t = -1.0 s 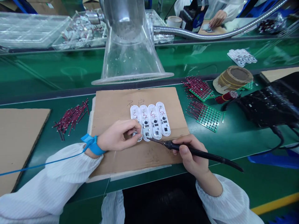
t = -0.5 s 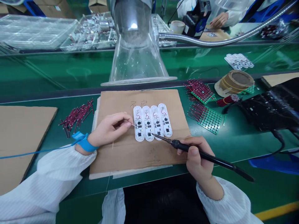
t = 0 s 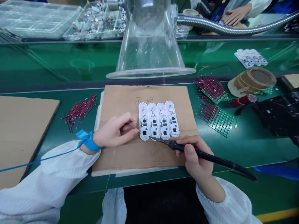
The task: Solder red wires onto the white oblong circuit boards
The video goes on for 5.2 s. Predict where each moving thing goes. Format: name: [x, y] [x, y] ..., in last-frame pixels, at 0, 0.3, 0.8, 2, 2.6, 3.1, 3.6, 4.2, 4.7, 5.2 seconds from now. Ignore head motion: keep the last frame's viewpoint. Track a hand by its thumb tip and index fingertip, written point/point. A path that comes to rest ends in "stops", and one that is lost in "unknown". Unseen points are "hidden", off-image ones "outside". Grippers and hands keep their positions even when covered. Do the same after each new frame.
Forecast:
black soldering iron: [187, 149] [185, 149] [185, 150] [181, 149] [195, 142] [211, 146] [221, 123] [220, 144] [205, 145] [180, 128]
thin solder wire: [114, 152] [115, 152] [114, 153] [113, 152] [111, 144] [89, 133] hidden hidden hidden hidden
brown cardboard sheet with handwriting: [146, 127] [146, 127] [146, 127] [146, 127] [146, 127] [145, 133] [147, 112] [143, 125] [146, 127] [144, 127]
white oblong circuit board: [144, 121] [144, 121] [144, 121] [144, 121] [144, 121] [143, 124] [142, 104] hidden hidden hidden
white oblong circuit board: [154, 121] [154, 121] [154, 121] [154, 121] [154, 121] [153, 123] [152, 103] hidden hidden hidden
white oblong circuit board: [163, 121] [163, 121] [163, 121] [163, 121] [163, 121] [161, 123] [163, 101] hidden hidden hidden
white oblong circuit board: [172, 119] [172, 119] [172, 119] [172, 119] [172, 119] [170, 121] [173, 98] hidden hidden hidden
left hand: [136, 129]/[131, 129] [137, 129]/[135, 130] [137, 130]/[135, 131] [135, 129]/[133, 131] [132, 117]/[126, 119] [89, 126]/[94, 128] [92, 107]/[98, 115] [90, 120]/[89, 122] [96, 126]/[96, 126] [116, 107]/[114, 108]
right hand: [183, 144]/[178, 144] [179, 144]/[175, 144] [178, 146]/[173, 144] [175, 153]/[170, 144] [193, 148]/[185, 138] [199, 153]/[200, 151] [203, 127]/[209, 122] [204, 136]/[208, 128] [196, 144]/[196, 137] [178, 138]/[172, 131]

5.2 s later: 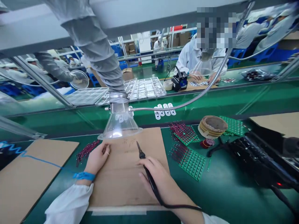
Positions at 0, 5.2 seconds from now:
black soldering iron: [146, 167] [151, 155]
brown cardboard sheet with handwriting: [131, 165] [117, 170]
white oblong circuit board: [166, 110] [135, 157]
white oblong circuit board: [172, 110] [143, 152]
right hand: [144, 176]/[137, 168] [146, 156]/[143, 149]

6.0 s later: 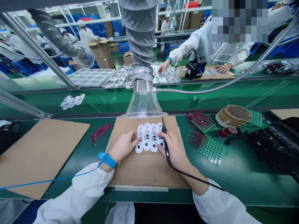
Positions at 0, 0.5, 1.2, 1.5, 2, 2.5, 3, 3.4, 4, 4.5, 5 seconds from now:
black soldering iron: [165, 140] [167, 140] [181, 141] [191, 143] [186, 146] [185, 146] [183, 146] [183, 146] [179, 148] [177, 148] [175, 147]
left hand: [140, 138]/[135, 140] [141, 139]/[139, 140] [140, 130]/[138, 133] [139, 131]/[138, 132] [139, 132]/[138, 134] [140, 133]/[139, 134] [139, 131]/[138, 133] [140, 132]/[139, 133] [138, 129]/[137, 131] stops
right hand: [159, 144]/[157, 136] [159, 146]/[158, 136] [174, 139]/[173, 143] [184, 140]/[187, 134] [183, 142]/[184, 145] [182, 141]/[182, 144] [180, 142]/[180, 144] [178, 142]/[179, 144] [176, 144]/[176, 145] [175, 144]/[174, 145] [171, 143]/[171, 146]

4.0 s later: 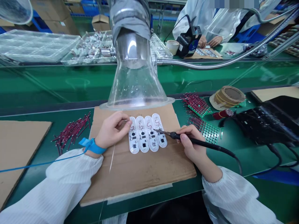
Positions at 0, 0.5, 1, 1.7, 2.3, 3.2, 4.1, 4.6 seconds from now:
black soldering iron: [183, 138] [181, 137] [179, 138] [179, 135] [171, 137] [168, 138] [164, 136] [164, 136]
thin solder wire: [113, 156] [113, 155] [113, 154] [108, 153] [109, 153] [109, 154] [102, 154] [102, 154]
left hand: [129, 121]/[129, 123] [130, 121]/[130, 123] [130, 121]/[129, 124] [123, 118]/[123, 120] [126, 119]/[125, 122] [125, 120]/[125, 123] [120, 119]/[120, 122] [120, 119]/[120, 122]
right hand: [180, 133]/[178, 135] [178, 134]/[176, 135] [174, 133]/[173, 136] [179, 130]/[176, 134] [166, 132]/[165, 134] [163, 133]/[162, 134] [158, 133]/[158, 133] [158, 133]/[157, 133]

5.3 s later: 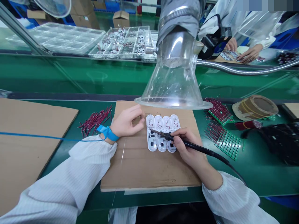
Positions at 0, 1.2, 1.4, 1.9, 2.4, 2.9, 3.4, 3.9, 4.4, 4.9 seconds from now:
black soldering iron: [179, 140] [230, 171] [231, 173] [224, 172] [221, 171] [221, 171] [217, 171] [222, 175] [216, 174] [212, 173]
thin solder wire: [124, 149] [129, 159] [135, 163] [150, 177] [149, 176] [149, 174] [148, 174] [140, 180] [143, 177] [143, 176]
left hand: [142, 118]/[141, 121] [153, 129]/[151, 128] [174, 142]/[173, 146] [175, 142]/[174, 147] [173, 142]/[174, 146] [173, 143]/[173, 147] [173, 143]/[173, 147] [162, 145]/[162, 147] [165, 147]/[163, 150] [165, 147]/[163, 150]
right hand: [173, 136]/[171, 137] [230, 164]/[219, 162] [229, 164]/[219, 164] [220, 163]/[212, 163] [215, 163]/[210, 163] [214, 163]/[210, 163] [210, 164]/[207, 163] [220, 167]/[212, 166] [212, 165]/[204, 166] [208, 164]/[201, 165]

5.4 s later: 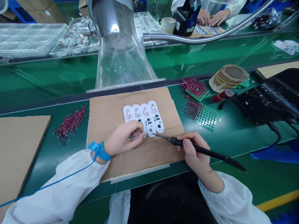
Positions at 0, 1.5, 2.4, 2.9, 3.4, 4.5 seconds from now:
black soldering iron: [187, 145] [180, 145] [179, 145] [175, 146] [174, 148] [170, 146]
thin solder wire: [121, 162] [113, 162] [111, 163] [111, 163] [111, 162] [100, 158]
left hand: [143, 133]/[141, 136] [132, 133]/[132, 135] [132, 133]/[132, 135] [132, 133]/[132, 136] [131, 133]/[130, 136] [124, 131]/[122, 132]
right hand: [182, 139]/[178, 141] [175, 138]/[171, 140] [172, 139]/[169, 140] [167, 143]/[165, 141] [165, 146]/[163, 142] [162, 142]/[160, 141]

